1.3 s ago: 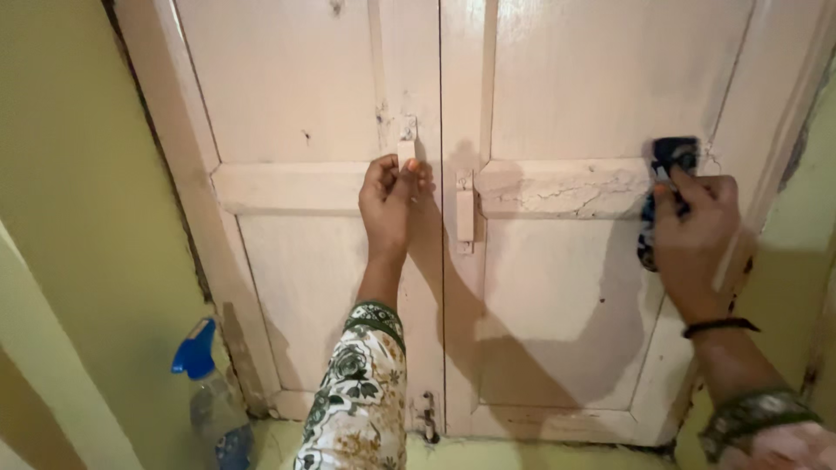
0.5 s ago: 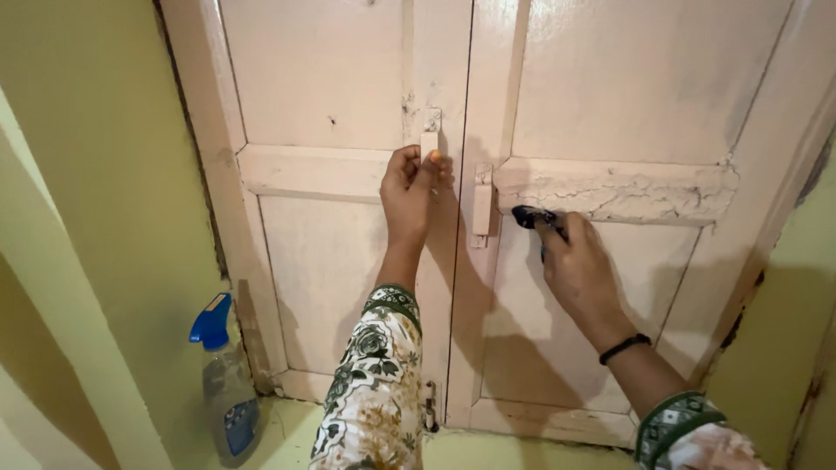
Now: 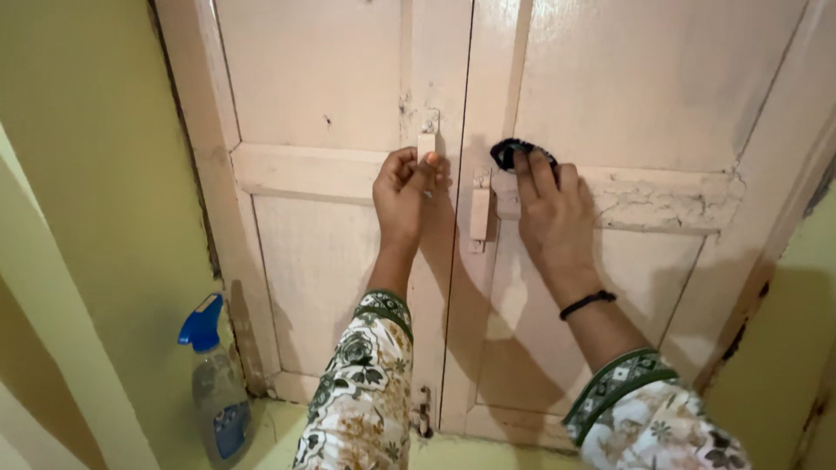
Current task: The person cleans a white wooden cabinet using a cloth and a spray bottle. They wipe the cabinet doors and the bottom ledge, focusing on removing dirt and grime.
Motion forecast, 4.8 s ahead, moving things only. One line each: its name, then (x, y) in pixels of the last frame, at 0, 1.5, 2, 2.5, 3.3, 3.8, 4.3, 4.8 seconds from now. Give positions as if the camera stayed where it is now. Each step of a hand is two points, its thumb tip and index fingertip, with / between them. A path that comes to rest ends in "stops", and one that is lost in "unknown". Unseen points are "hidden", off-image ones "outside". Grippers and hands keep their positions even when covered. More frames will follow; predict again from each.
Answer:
dark patterned cloth: (517, 154) (582, 182) (617, 184) (612, 190) (554, 212) (464, 237) (470, 240) (471, 230)
left hand: (427, 159)/(427, 153) (428, 163)/(420, 170) (445, 148)/(420, 135) (443, 159)/(425, 147) (447, 164)/(428, 113) (449, 160)/(431, 111) stops
right hand: (532, 189)/(521, 155) (608, 213)/(596, 184) (629, 216)/(623, 185) (625, 226)/(618, 191) (557, 216)/(555, 193) (480, 260)/(470, 248) (479, 251)/(479, 249) (489, 257)/(479, 240)

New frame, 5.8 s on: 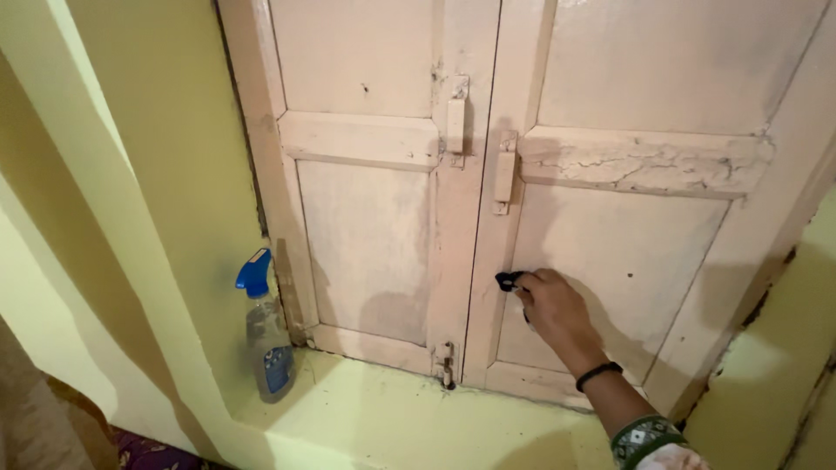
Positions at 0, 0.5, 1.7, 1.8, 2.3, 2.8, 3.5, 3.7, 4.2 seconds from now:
dark patterned cloth: (511, 281) (524, 265) (471, 166) (472, 174) (490, 101) (644, 136) (556, 114) (584, 153) (630, 255)
left hand: (495, 344)/(506, 316) (503, 346)/(512, 342) (440, 151)/(431, 125) (444, 154)/(433, 133) (448, 147)/(430, 143) (453, 150)/(436, 145) stops
right hand: (522, 291)/(519, 286) (533, 276)/(533, 271) (467, 188)/(470, 177) (469, 202)/(470, 186) (478, 141)/(485, 113) (634, 162)/(643, 138) (547, 162)/(534, 123) (567, 189)/(567, 158) (629, 236)/(611, 221)

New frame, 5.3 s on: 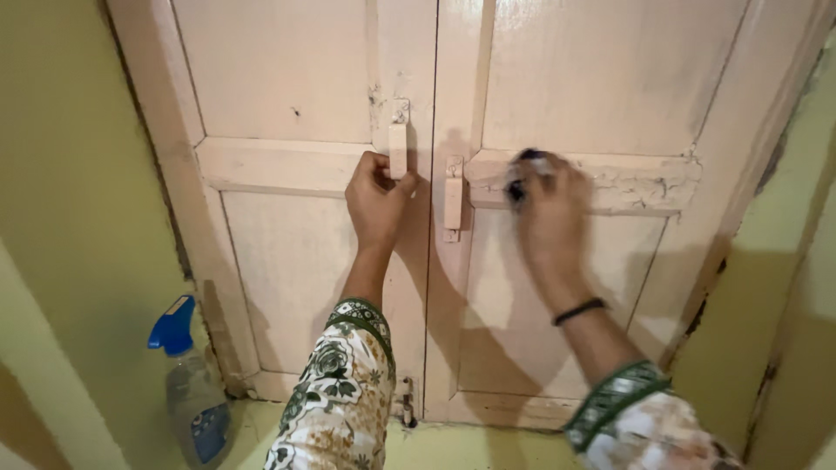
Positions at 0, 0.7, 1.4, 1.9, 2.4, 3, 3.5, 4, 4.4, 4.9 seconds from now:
dark patterned cloth: (528, 172) (687, 195) (629, 192) (422, 217) (368, 191) (366, 262) (449, 174) (452, 197) (382, 81) (401, 81)
left hand: (410, 175)/(397, 173) (414, 176)/(398, 175) (409, 176)/(392, 174) (371, 197)/(366, 174) (272, 273)/(249, 220) (310, 263)/(283, 213) (398, 164)/(369, 137) (405, 167)/(382, 161) (398, 176)/(382, 174) (401, 180)/(381, 174)
right hand: (531, 195)/(525, 165) (689, 212)/(707, 177) (620, 211)/(622, 179) (432, 243)/(402, 223) (362, 242)/(342, 214) (384, 302)/(374, 297) (453, 205)/(433, 175) (460, 224)/(441, 188) (394, 108)/(359, 89) (402, 107)/(378, 94)

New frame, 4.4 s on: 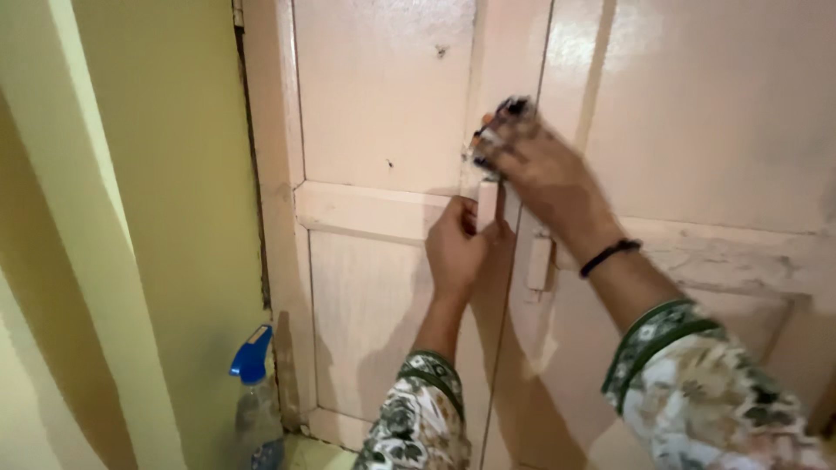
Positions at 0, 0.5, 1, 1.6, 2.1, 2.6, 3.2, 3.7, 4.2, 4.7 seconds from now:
dark patterned cloth: (500, 133) (518, 134) (544, 66) (525, 188) (523, 205) (516, 259) (451, 394) (447, 348) (505, 359) (477, 441)
left hand: (499, 224)/(481, 220) (499, 228)/(480, 220) (498, 225)/(479, 216) (497, 217)/(477, 212) (498, 218)/(481, 207) (427, 434)/(433, 416) outside outside outside outside
right hand: (507, 159)/(477, 139) (514, 159)/(493, 145) (545, 101)/(514, 69) (527, 222)/(501, 212) (513, 240)/(510, 216) (506, 279)/(497, 267) (467, 401)/(443, 389) (461, 384)/(432, 359) (501, 390)/(485, 370) outside/(460, 451)

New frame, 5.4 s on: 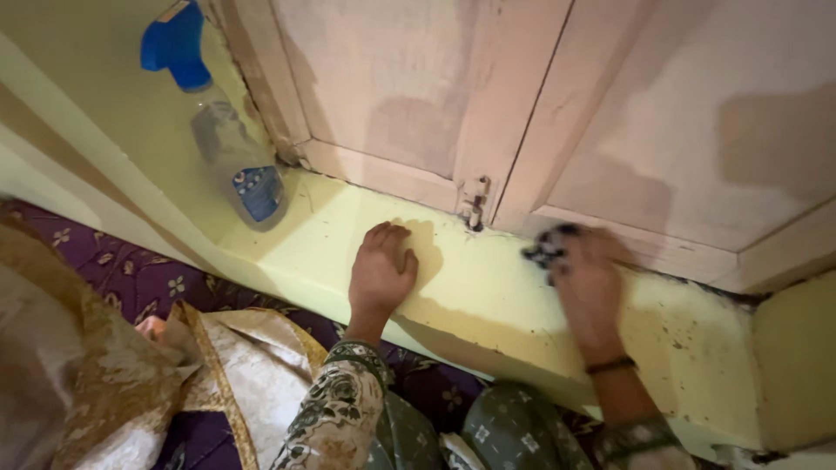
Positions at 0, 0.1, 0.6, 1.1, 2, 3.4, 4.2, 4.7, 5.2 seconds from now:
dark patterned cloth: (551, 248) (618, 263) (487, 228) (577, 296) (499, 325) (437, 281) (456, 299) (435, 243) (445, 304)
left hand: (410, 254)/(405, 233) (411, 253)/(406, 232) (411, 252)/(406, 232) (414, 252)/(410, 237) (411, 255)/(406, 244) stops
right hand: (559, 265)/(567, 235) (608, 279)/(643, 252) (493, 244)/(503, 218) (556, 318)/(560, 293) (482, 354)/(494, 339) (433, 318)/(430, 283) (456, 342)/(456, 305) (433, 270)/(431, 240) (445, 343)/(442, 306)

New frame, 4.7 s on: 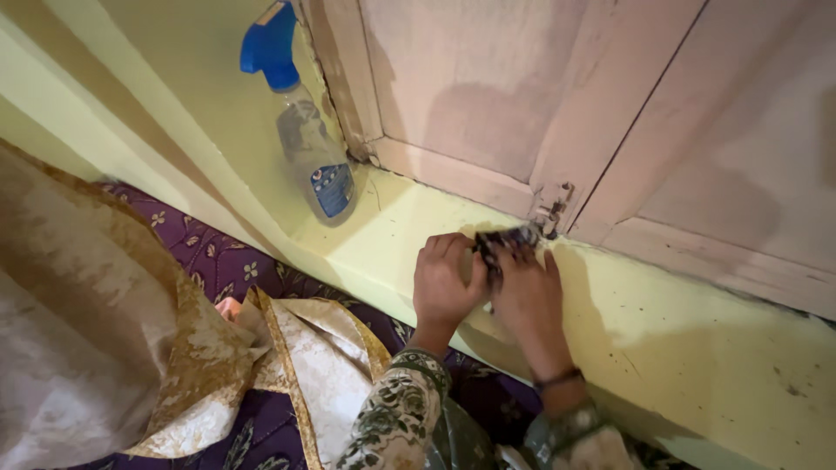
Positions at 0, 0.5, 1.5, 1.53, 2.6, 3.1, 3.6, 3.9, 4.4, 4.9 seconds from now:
dark patterned cloth: (504, 247) (512, 315) (504, 263) (506, 262) (548, 345) (564, 346) (499, 315) (461, 298) (362, 245) (316, 240)
left hand: (477, 257)/(472, 246) (475, 253)/(471, 250) (473, 253)/(470, 236) (473, 253)/(470, 236) (471, 253)/(467, 251) (473, 259)/(469, 256) (449, 253)/(449, 244) (376, 282)/(371, 256) (318, 299)/(307, 269) (316, 329)/(300, 298)
right hand: (499, 276)/(500, 243) (510, 358)/(509, 317) (490, 298)/(499, 268) (490, 297)/(498, 268) (534, 375)/(534, 339) (563, 382)/(548, 347) (500, 349)/(483, 327) (456, 320)/(448, 309) (350, 276)/(345, 264) (315, 274)/(302, 250)

